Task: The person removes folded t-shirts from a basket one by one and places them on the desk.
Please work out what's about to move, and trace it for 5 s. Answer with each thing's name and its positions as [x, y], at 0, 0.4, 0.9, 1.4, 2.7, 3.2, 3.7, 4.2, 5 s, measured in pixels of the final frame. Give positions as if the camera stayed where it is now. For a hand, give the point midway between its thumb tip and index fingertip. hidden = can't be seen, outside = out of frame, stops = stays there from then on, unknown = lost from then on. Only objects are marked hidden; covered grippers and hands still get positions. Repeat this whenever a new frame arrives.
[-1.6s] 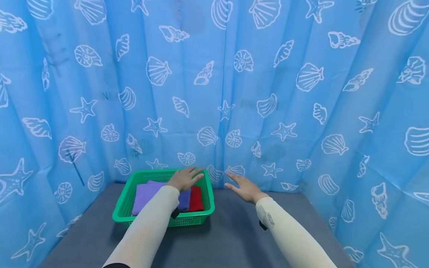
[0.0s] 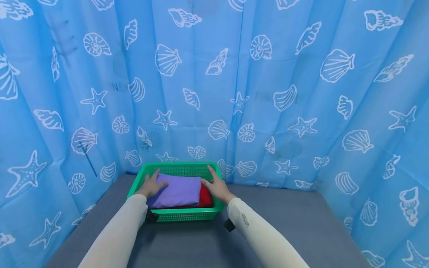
folded purple t-shirt: [175, 191] [175, 191] [173, 192] [174, 192] [173, 191] [172, 189] [174, 184] [186, 180] [214, 179]
left hand: [167, 176] [164, 180] [166, 181] [167, 181] [166, 181] [164, 179] [165, 173] [177, 169] [202, 168]
right hand: [208, 173] [204, 177] [199, 184] [198, 187] [197, 187] [197, 186] [198, 181] [211, 176] [237, 176]

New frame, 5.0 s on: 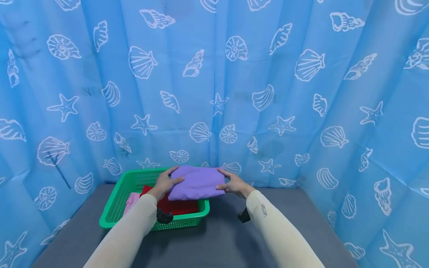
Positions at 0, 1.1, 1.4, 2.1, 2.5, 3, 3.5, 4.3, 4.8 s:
folded purple t-shirt: [197, 182] [231, 182] [237, 184] [245, 190] [247, 193] stops
left hand: [184, 172] [216, 172] [223, 175] [230, 181] [232, 186] [237, 193] [236, 197] [239, 213] [207, 206]
right hand: [221, 178] [253, 178] [258, 183] [266, 188] [269, 190] [272, 195] [270, 196] [259, 202] [250, 204]

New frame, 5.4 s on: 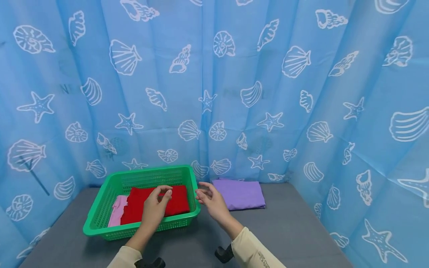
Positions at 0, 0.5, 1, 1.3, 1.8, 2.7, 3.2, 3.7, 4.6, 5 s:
folded red t-shirt: [156, 204] [156, 204] [156, 204] [156, 204] [156, 204] [154, 204] [154, 203] [154, 199] [155, 193] [159, 194]
left hand: [176, 190] [160, 188] [143, 189] [141, 191] [140, 195] [145, 199] [145, 198] [144, 195] [144, 189] [146, 189]
right hand: [203, 186] [184, 185] [182, 186] [182, 187] [182, 190] [178, 192] [177, 190] [176, 189] [180, 179] [184, 182]

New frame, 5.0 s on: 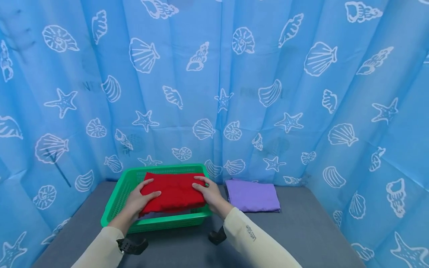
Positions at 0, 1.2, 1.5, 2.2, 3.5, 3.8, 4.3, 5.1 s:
folded red t-shirt: [173, 192] [201, 203] [211, 207] [240, 216] [284, 230] [294, 231] [303, 234] [314, 237]
left hand: [160, 186] [185, 197] [195, 201] [222, 210] [269, 224] [278, 227] [287, 230] [298, 234]
right hand: [198, 181] [226, 192] [237, 196] [265, 207] [309, 221] [317, 222] [328, 224] [340, 225]

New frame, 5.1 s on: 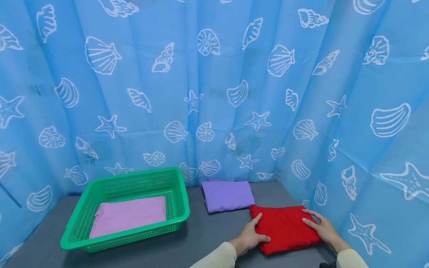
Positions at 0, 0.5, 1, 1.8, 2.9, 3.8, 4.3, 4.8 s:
left hand: [271, 227] [274, 226] [276, 226] [278, 225] [237, 226] [178, 197] [151, 195] [133, 196]
right hand: [307, 213] [311, 213] [312, 213] [315, 212] [271, 204] [225, 197] [192, 197] [171, 194]

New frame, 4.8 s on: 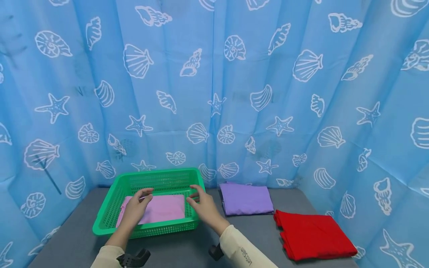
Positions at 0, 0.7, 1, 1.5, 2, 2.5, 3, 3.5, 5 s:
folded pink t-shirt: [153, 210] [153, 210] [153, 210] [153, 210] [154, 209] [156, 209] [156, 210] [156, 210] [156, 201]
left hand: [156, 192] [142, 197] [139, 198] [138, 201] [140, 208] [144, 207] [145, 209] [145, 208] [142, 197]
right hand: [191, 192] [184, 189] [185, 191] [184, 195] [183, 200] [182, 204] [182, 206] [181, 206] [182, 191]

